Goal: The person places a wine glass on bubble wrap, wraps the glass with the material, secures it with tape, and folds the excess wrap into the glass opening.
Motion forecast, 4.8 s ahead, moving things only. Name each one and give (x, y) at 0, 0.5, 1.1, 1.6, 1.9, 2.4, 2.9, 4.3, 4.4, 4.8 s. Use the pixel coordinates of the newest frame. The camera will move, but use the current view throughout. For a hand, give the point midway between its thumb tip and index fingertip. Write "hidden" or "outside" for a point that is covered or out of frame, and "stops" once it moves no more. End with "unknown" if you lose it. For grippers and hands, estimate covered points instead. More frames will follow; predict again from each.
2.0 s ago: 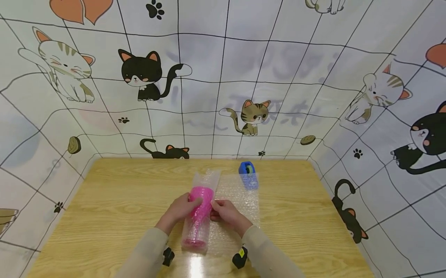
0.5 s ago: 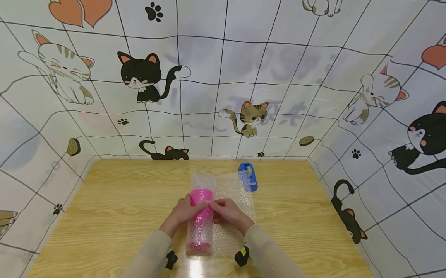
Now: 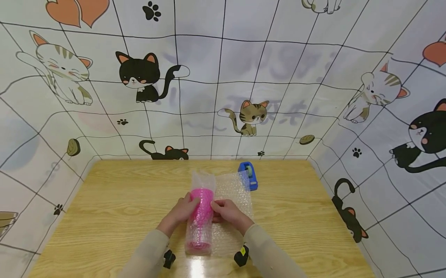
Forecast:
left hand: (197, 195) (198, 196) (200, 200) (200, 198) (202, 198) (202, 199) (200, 200) (203, 202) stops

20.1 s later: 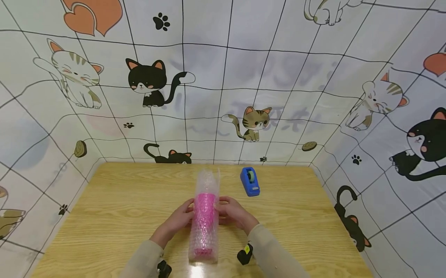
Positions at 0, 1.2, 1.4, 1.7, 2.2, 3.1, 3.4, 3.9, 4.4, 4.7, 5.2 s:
left hand: (199, 207) (208, 207) (211, 207) (209, 208) (207, 209) (208, 209) (211, 208) (210, 209) stops
right hand: (217, 203) (216, 202) (216, 202) (215, 202) (216, 202) (216, 202) (217, 203) (217, 203) (235, 198) (257, 187) (261, 185)

